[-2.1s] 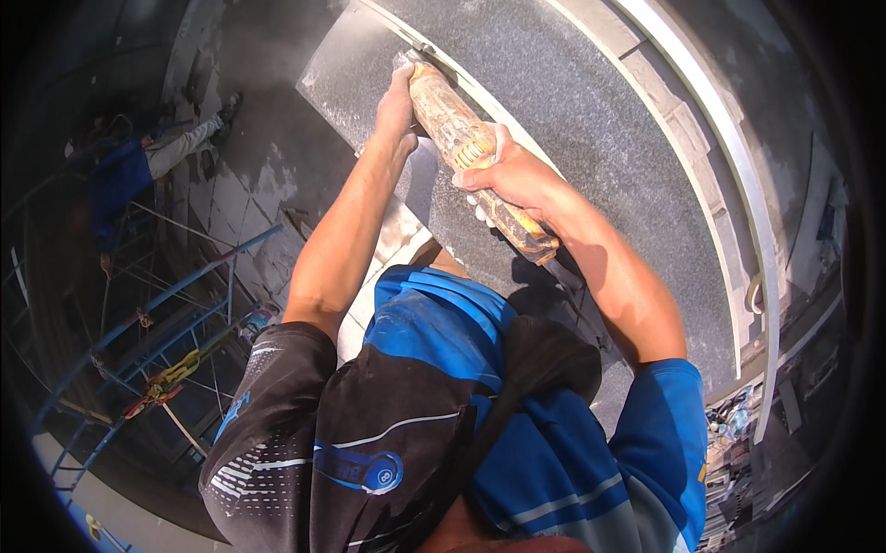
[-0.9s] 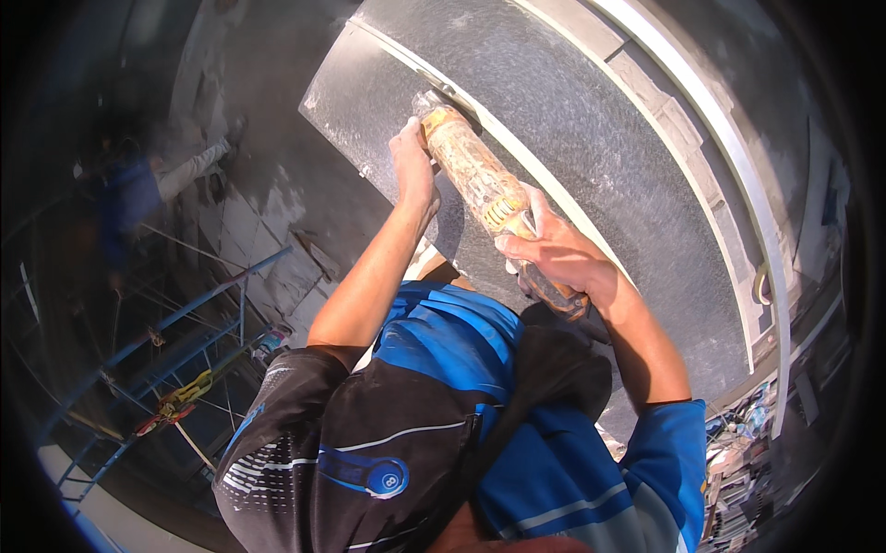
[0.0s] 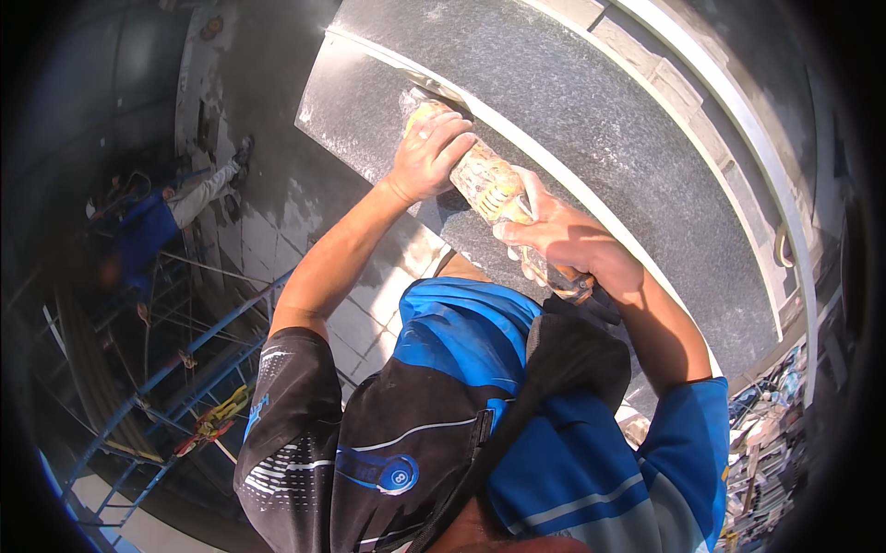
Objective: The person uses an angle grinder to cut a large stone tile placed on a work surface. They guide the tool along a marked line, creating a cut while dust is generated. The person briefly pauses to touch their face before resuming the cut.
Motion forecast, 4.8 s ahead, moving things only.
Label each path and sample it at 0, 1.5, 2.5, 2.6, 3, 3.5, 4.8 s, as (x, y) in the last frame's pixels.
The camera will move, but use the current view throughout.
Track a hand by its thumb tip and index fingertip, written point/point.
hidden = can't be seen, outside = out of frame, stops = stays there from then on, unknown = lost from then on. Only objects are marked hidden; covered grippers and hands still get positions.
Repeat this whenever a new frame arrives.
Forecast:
dusty yellow angle grinder: (490, 187) (490, 183) (497, 190) (498, 192) (505, 196) (498, 190) (494, 190)
right hand: (500, 227)/(509, 172) (496, 223)/(514, 171) (507, 231)/(520, 174) (507, 233)/(521, 175) (512, 242)/(524, 183) (504, 234)/(517, 182) (497, 229)/(505, 186)

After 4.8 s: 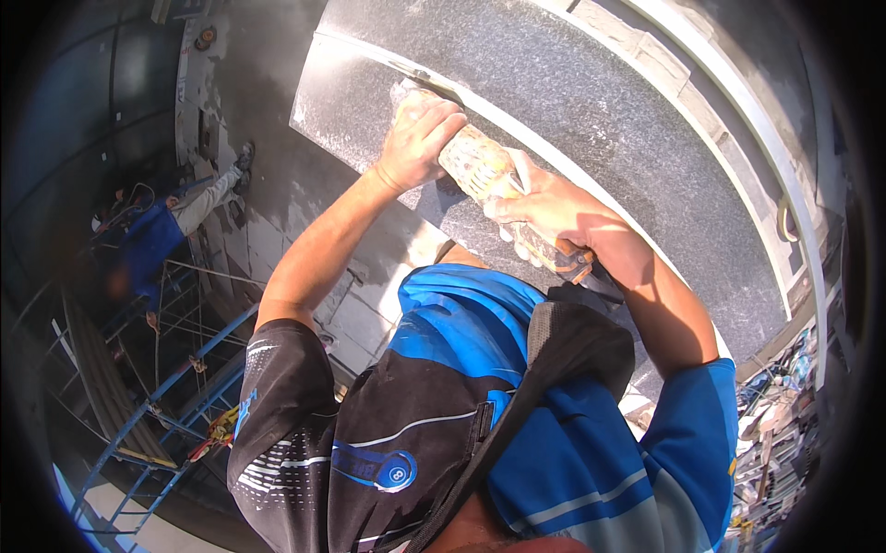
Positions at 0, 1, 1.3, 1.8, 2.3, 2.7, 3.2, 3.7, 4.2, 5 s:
dusty yellow angle grinder: (483, 170) (487, 168) (479, 159) (473, 153) (490, 169) (494, 172) (499, 175) (506, 179) (485, 164) (492, 168)
left hand: (458, 155)/(462, 118) (459, 154)/(467, 117) (454, 146)/(459, 111) (452, 140)/(454, 108) (465, 156)/(472, 119) (470, 157)/(474, 121) (473, 159)/(479, 125) (477, 161)/(486, 128) (463, 147)/(466, 116) (468, 147)/(473, 118)
right hand: (486, 207)/(495, 166) (491, 207)/(500, 157) (483, 196)/(488, 155) (474, 191)/(479, 156) (498, 208)/(504, 155) (499, 209)/(502, 156) (524, 218)/(514, 171) (530, 223)/(515, 171) (492, 204)/(494, 160) (498, 207)/(497, 162)

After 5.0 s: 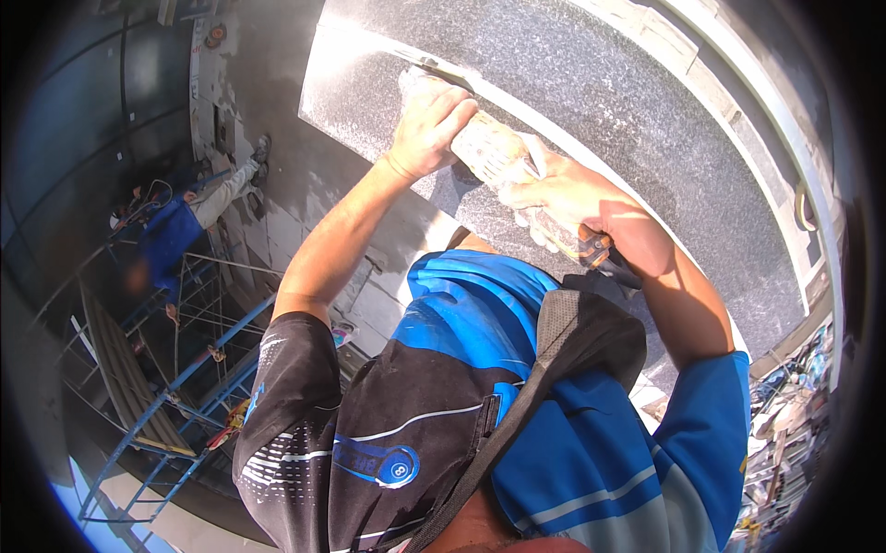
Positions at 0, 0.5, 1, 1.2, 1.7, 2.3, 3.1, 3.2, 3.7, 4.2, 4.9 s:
dusty yellow angle grinder: (497, 156) (507, 163) (514, 168) (515, 169) (522, 174) (516, 170) (509, 165) (516, 171) (526, 178) (532, 182) (526, 178)
left hand: (473, 135)/(475, 106) (482, 144)/(487, 112) (487, 147)/(492, 117) (487, 148)/(494, 119) (493, 155)/(498, 122) (489, 151)/(495, 121) (484, 146)/(488, 114) (488, 150)/(495, 119) (496, 154)/(505, 126) (504, 157)/(513, 130) (499, 158)/(506, 127)
right hand: (502, 195)/(502, 150) (526, 202)/(509, 155) (543, 211)/(518, 167) (534, 216)/(524, 165) (546, 228)/(531, 169) (529, 212)/(526, 161) (525, 202)/(518, 153) (543, 216)/(531, 160) (554, 232)/(540, 181) (561, 236)/(546, 194) (555, 228)/(535, 170)

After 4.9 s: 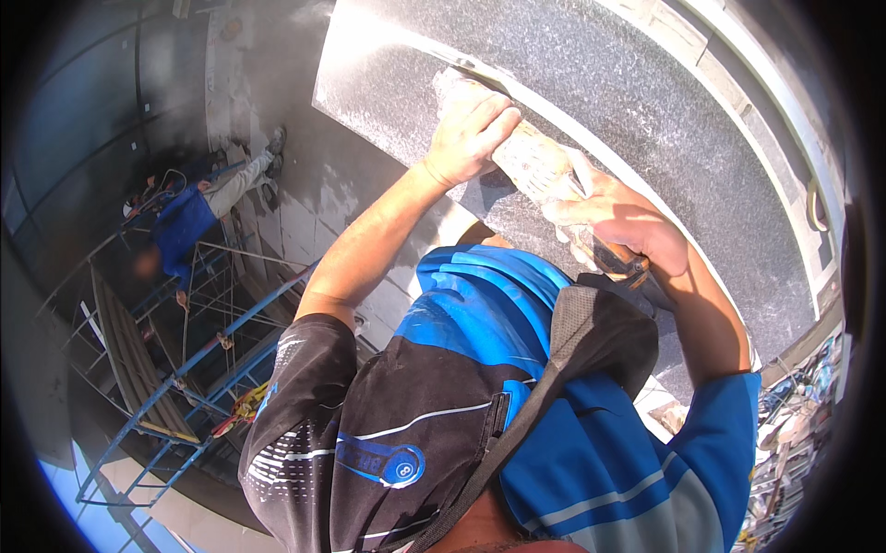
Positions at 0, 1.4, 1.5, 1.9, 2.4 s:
dusty yellow angle grinder: (536, 166) (542, 166) (544, 168) (551, 173) (553, 181)
left hand: (510, 147)/(516, 116) (515, 146)/(523, 117) (516, 146)/(524, 119) (519, 151)/(528, 123) (524, 156)/(531, 127)
right hand: (564, 214)/(545, 158) (560, 212)/(551, 163) (572, 219)/(552, 165) (594, 240)/(565, 176) (574, 227)/(568, 166)

